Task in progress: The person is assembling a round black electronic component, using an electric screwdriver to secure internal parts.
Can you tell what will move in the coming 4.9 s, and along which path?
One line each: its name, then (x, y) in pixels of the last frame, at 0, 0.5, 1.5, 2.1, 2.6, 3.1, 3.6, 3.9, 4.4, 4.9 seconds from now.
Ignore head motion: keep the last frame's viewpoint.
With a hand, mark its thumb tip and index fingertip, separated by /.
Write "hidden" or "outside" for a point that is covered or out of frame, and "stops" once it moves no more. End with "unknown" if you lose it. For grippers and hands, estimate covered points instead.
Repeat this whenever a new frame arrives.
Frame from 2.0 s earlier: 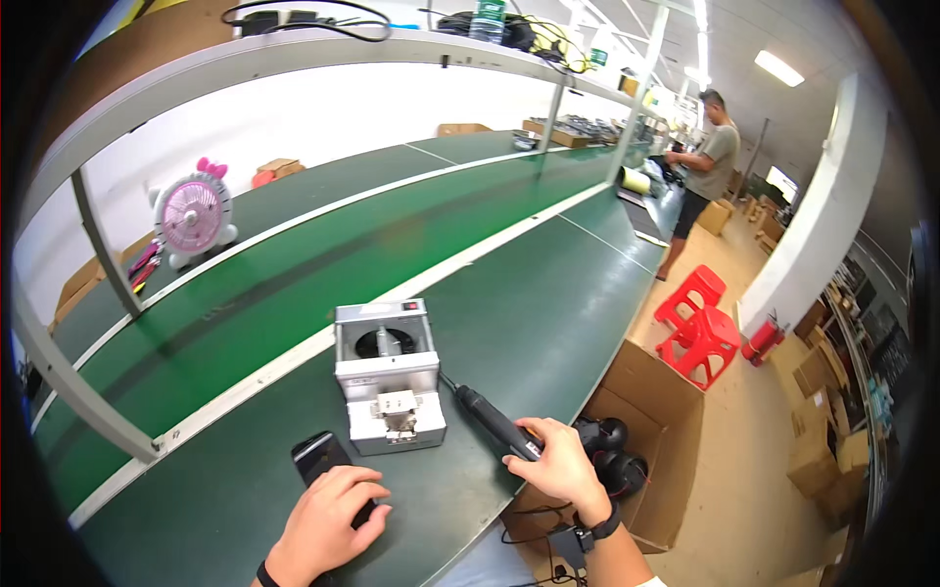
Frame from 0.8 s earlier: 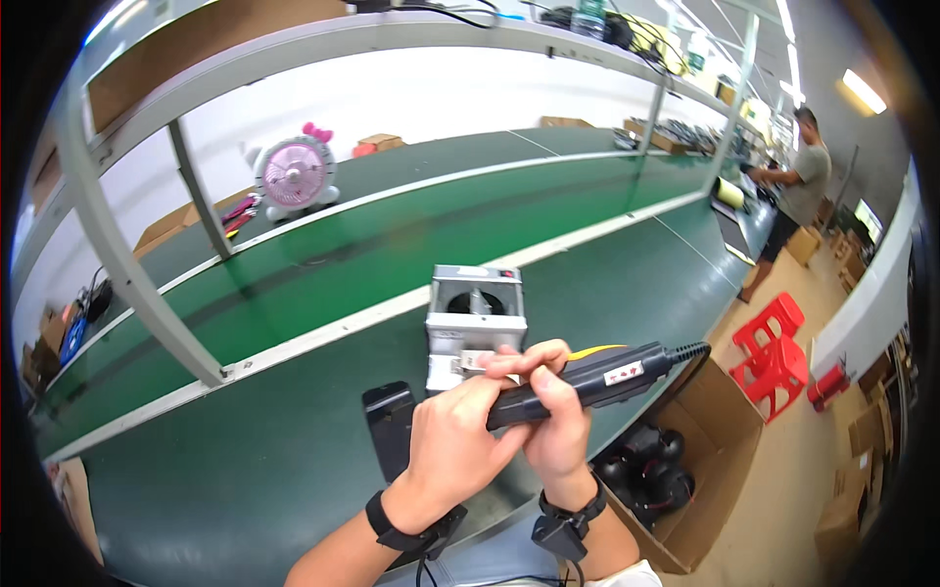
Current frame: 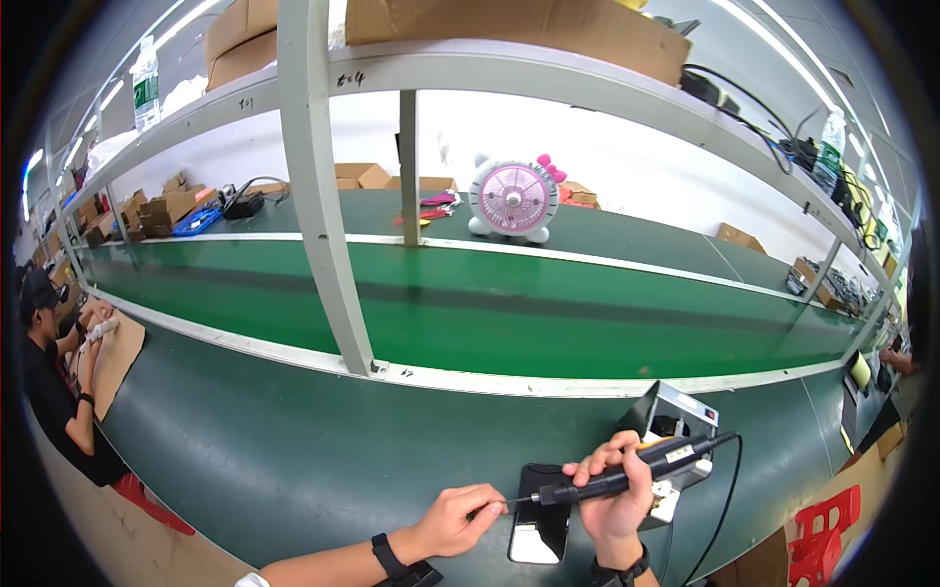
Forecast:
black electric screwdriver: (629, 474) (602, 471) (605, 469) (600, 473) (601, 475) (601, 475) (594, 474) (594, 474) (598, 476) (599, 483)
left hand: (500, 504)/(503, 507) (477, 491)/(482, 501) (476, 484)/(477, 472) (481, 480)/(480, 481) (477, 480)/(482, 475) (469, 472)/(480, 473) (473, 477)/(484, 478) (475, 474)/(486, 475) (476, 480)/(484, 473) (478, 484)/(481, 472)
right hand: (636, 451)/(620, 443) (628, 443)/(592, 454) (638, 446)/(592, 456) (635, 448)/(591, 460) (634, 448)/(591, 465) (634, 450)/(593, 462) (635, 445)/(588, 455) (634, 444)/(587, 455) (627, 450)/(584, 461) (616, 464)/(578, 468)

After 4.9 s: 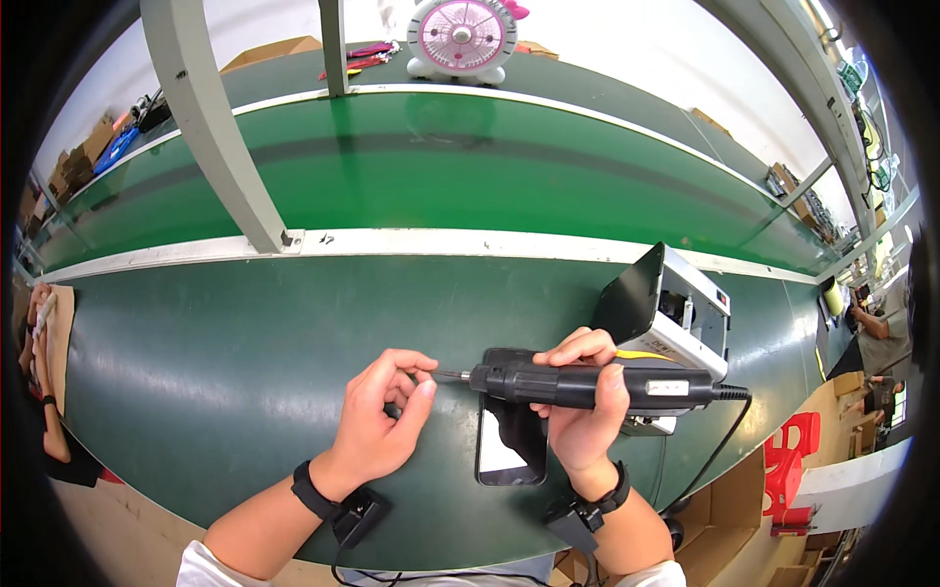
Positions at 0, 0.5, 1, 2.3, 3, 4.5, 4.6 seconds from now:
black electric screwdriver: (590, 386) (603, 384) (595, 385) (624, 394) (844, 471) (777, 344) (775, 337)
left hand: (425, 386)/(428, 368) (420, 382)/(421, 368) (421, 382)/(425, 369) (546, 544)/(550, 493) (437, 405)/(436, 402) (394, 409)/(397, 415) (395, 412)/(397, 416)
right hand: (622, 364)/(561, 363) (601, 362)/(547, 359) (606, 356)/(552, 359) (574, 342)/(571, 307) (786, 383)/(759, 399) (742, 405)/(734, 391) (742, 404)/(735, 391)

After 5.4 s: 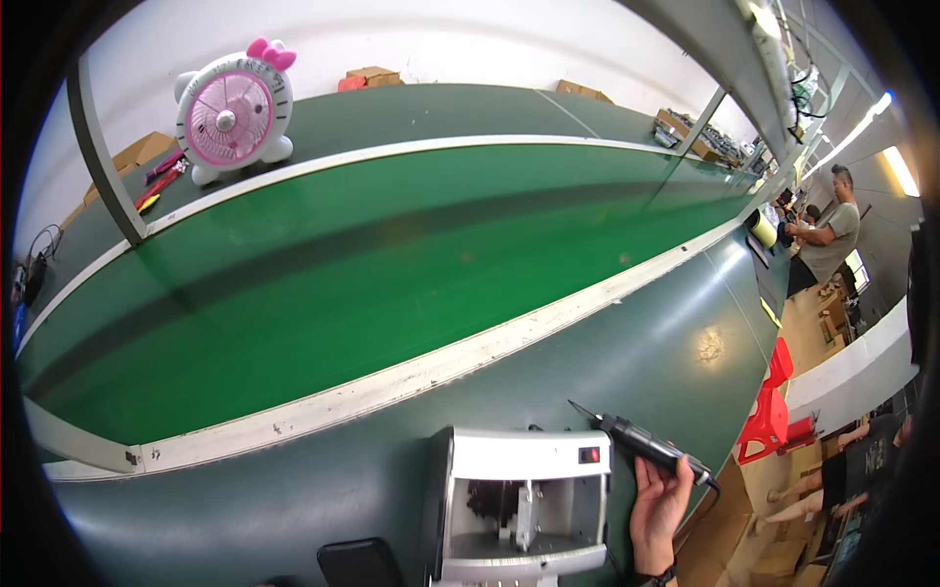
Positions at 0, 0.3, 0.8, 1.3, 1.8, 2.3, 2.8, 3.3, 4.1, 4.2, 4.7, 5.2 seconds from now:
black electric screwdriver: (648, 446) (653, 455) (644, 500) stops
left hand: outside (300, 585)/outside (314, 581)/(310, 583) (312, 583)/(308, 585) outside/(310, 586) outside/(317, 572) (310, 584)/(310, 577) (294, 573)/(299, 564) (308, 580)/(305, 570) stops
right hand: (690, 460)/(672, 443) (691, 449)/(661, 442) (670, 462)/(639, 471) unknown

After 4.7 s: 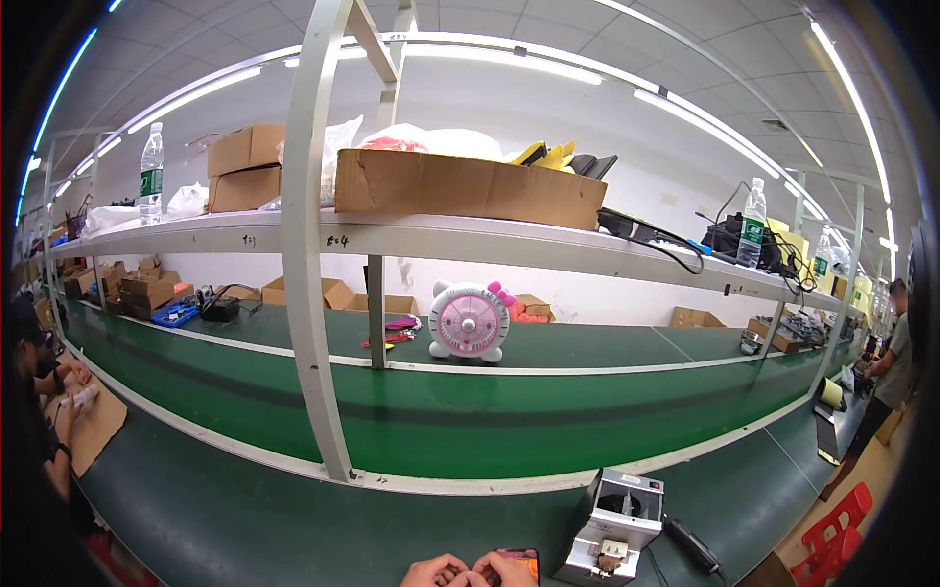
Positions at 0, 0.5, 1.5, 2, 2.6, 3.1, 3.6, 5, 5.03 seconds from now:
left hand: (466, 573)/(463, 571) (464, 571)/(462, 569) (470, 578)/(465, 577) (471, 578)/(465, 578) (469, 580)/(465, 580) outside outside stops
right hand: (470, 574)/(480, 573) (466, 573)/(474, 568) (476, 573)/(480, 570) (481, 565)/(484, 565) outside (535, 585)/(547, 582) (533, 572)/(540, 569) (520, 568)/(537, 560) (519, 566)/(535, 559)

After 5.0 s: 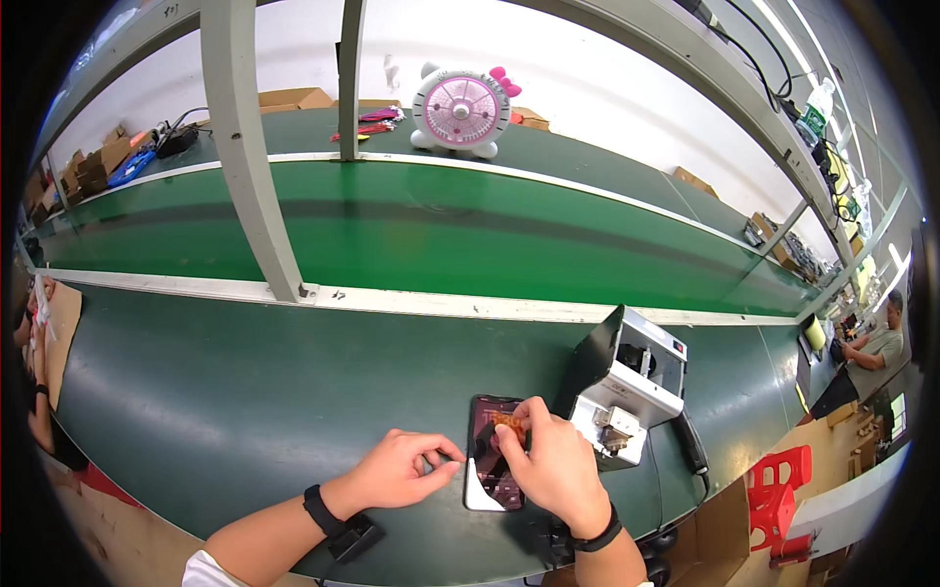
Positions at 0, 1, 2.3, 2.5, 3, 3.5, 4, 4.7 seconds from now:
black smartphone: (495, 452) hidden hidden hidden hidden hidden (496, 458) (422, 436)
left hand: (450, 469)/(456, 460) (460, 442)/(453, 440) (460, 441)/(452, 442) (458, 441)/(450, 435) (460, 446)/(460, 432) (456, 439)/(451, 435) (486, 467)/(458, 412) (443, 448)/(408, 357)
right hand: (503, 430)/(523, 421) (460, 438)/(471, 431) (464, 437)/(469, 440) (463, 435)/(468, 438) (464, 435)/(472, 434) (464, 433)/(471, 434) (506, 396)/(524, 404) (575, 387)/(592, 399)

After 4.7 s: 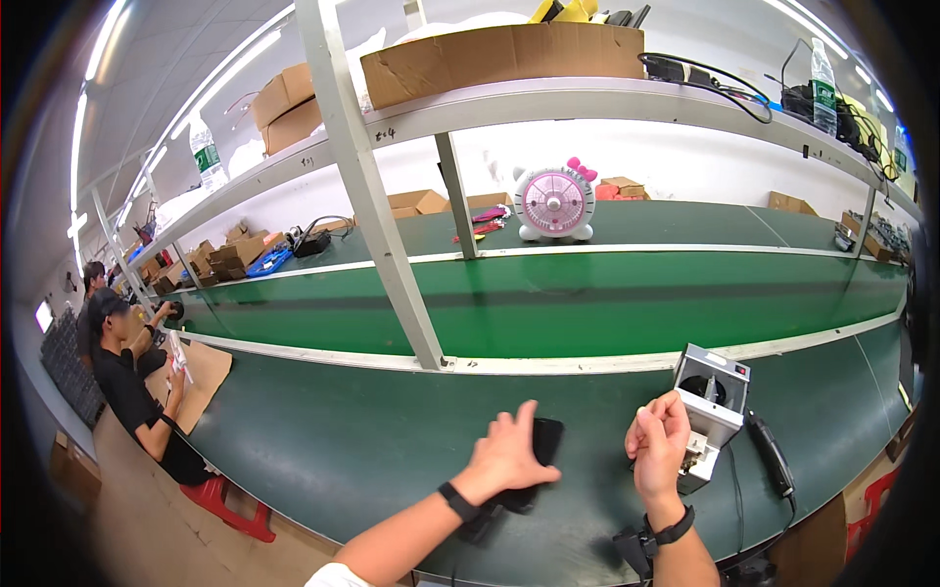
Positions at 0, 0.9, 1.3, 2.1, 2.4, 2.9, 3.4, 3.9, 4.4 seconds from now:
black smartphone: (532, 461) (436, 419) (447, 405) stops
left hand: (549, 473)/(525, 403) (453, 427)/(420, 385) (558, 461)/(554, 412) (567, 467)/(569, 420) (561, 457)/(568, 426) (551, 445)/(565, 428) (546, 442)/(560, 430) (545, 442)/(557, 435) (549, 446)/(560, 440)
right hand: (641, 408)/(657, 417) (605, 425)/(623, 432) (578, 436)/(574, 438) (572, 439)/(553, 419) (569, 441)/(553, 425) (560, 444)/(551, 425) stops

